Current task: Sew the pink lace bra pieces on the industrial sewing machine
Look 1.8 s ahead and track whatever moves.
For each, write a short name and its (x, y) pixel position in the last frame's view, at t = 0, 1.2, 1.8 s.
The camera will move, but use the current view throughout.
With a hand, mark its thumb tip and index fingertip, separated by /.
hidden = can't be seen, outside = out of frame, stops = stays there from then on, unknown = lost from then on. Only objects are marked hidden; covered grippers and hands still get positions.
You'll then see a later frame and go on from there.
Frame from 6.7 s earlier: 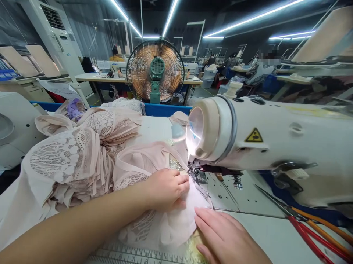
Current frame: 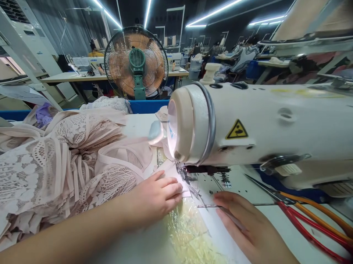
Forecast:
pink lace bra piece: (127, 167) (121, 159) (119, 159)
left hand: (172, 204)/(184, 197) (172, 184)/(178, 182) (171, 178)/(172, 178)

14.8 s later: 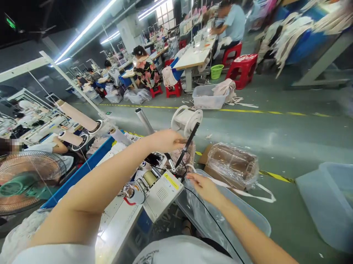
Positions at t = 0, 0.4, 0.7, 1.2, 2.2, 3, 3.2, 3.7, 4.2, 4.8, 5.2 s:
long pale pink elastic strip: (243, 194) (195, 172) (181, 170) (221, 180) (316, 228) (264, 205) (256, 197) (215, 182) (209, 189) (184, 180) (180, 179)
left hand: (181, 146)/(182, 143) (169, 161)/(169, 156) (173, 163)/(173, 160) (222, 170)/(222, 175) (228, 184)/(234, 184) (174, 135)/(186, 137) (164, 135)/(174, 137) (156, 146)/(168, 144) (171, 149)/(183, 150) (170, 178)/(170, 185) (164, 179)/(164, 177)
right hand: (188, 177)/(188, 176) (171, 179)/(173, 178) (175, 172)/(176, 171) (243, 180)/(222, 152) outside unknown

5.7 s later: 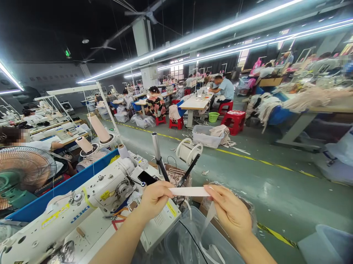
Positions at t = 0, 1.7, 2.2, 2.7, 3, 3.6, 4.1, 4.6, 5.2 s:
long pale pink elastic strip: (190, 191) (169, 158) (173, 175) (172, 174) (172, 174) (171, 171) (166, 170) (162, 169) (170, 161)
left hand: (168, 193)/(175, 201) (159, 162)/(153, 163) (160, 176)/(161, 173) (160, 174)/(160, 169) (159, 173)/(159, 169) (158, 170)/(156, 166) (154, 169)/(151, 166) (149, 169)/(146, 166) (151, 173)/(147, 172)
right hand: (214, 197)/(202, 189) (181, 143)/(181, 142) (183, 182)/(181, 176) (183, 182)/(183, 177) (185, 190)/(184, 178) (183, 182)/(184, 176) (181, 181)/(181, 175) (175, 180)/(177, 173) (149, 173)/(150, 172)

